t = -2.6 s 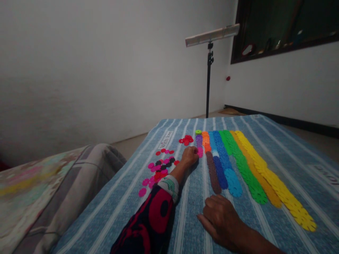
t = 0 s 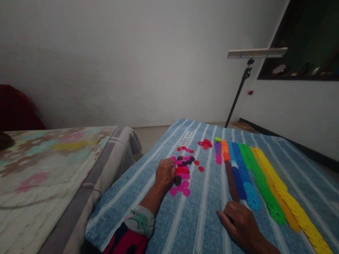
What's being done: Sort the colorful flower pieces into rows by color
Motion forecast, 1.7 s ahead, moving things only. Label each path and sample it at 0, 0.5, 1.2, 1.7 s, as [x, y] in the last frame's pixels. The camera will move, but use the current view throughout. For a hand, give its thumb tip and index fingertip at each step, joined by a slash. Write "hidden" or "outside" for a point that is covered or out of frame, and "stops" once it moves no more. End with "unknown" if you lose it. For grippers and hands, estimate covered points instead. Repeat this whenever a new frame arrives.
left hand: [174, 168]/[176, 164] [173, 168]/[175, 165] [181, 172]/[178, 168] [180, 174]/[179, 170]
right hand: [221, 210]/[227, 223] [220, 209]/[225, 221] [209, 213]/[212, 225] [209, 214]/[215, 227]

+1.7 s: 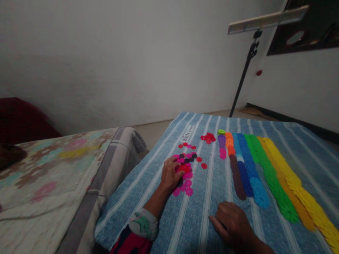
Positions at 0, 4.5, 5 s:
pink flower piece: [189, 146] [184, 142] [178, 150]
left hand: [182, 172]/[181, 168] [182, 141]/[181, 141] [177, 149]/[174, 149]

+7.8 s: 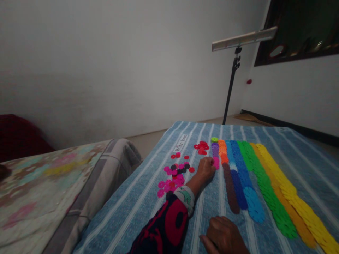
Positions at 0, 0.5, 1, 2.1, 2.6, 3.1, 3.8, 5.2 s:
pink flower piece: hidden hidden hidden hidden [178, 155] [192, 159] [214, 166] [216, 169]
left hand: [212, 168]/[214, 167] [199, 171]/[200, 172] [178, 166]/[179, 167] [177, 154]/[175, 153] [178, 151]/[179, 151] unknown

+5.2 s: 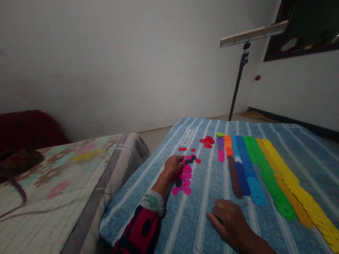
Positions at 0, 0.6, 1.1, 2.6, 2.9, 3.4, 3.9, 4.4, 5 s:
pink flower piece: [182, 160] [177, 162] [174, 161] [199, 159] [219, 157] [220, 156] [222, 158] stops
left hand: [182, 164]/[183, 165] [178, 161]/[176, 161] [173, 162]/[173, 162] [198, 160]/[197, 160] [216, 159]/[217, 159] [216, 157]/[217, 155] [217, 160]/[218, 159] [200, 162]/[203, 161] [178, 163]/[178, 163]
right hand: [210, 211]/[216, 222] [211, 211]/[217, 223] [211, 212]/[217, 224] [217, 213]/[222, 223] [226, 214]/[232, 226] [225, 213]/[231, 225] [226, 213]/[232, 226] [227, 215]/[234, 228] [227, 216]/[234, 230]

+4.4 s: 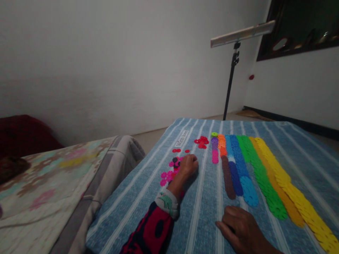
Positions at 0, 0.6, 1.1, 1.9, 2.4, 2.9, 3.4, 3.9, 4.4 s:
left hand: [194, 163]/[197, 163] [172, 166]/[172, 166] [174, 163]/[173, 163] [181, 169]/[181, 169] [183, 174]/[180, 174] [182, 174]/[181, 173] [186, 172]/[186, 172] stops

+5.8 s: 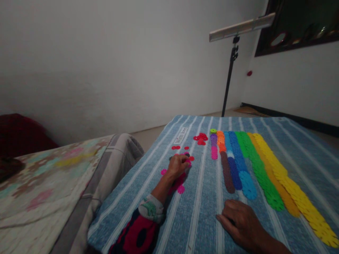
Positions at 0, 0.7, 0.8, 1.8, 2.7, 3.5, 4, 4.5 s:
pink flower piece: hidden [204, 165] [206, 163] [216, 159] stops

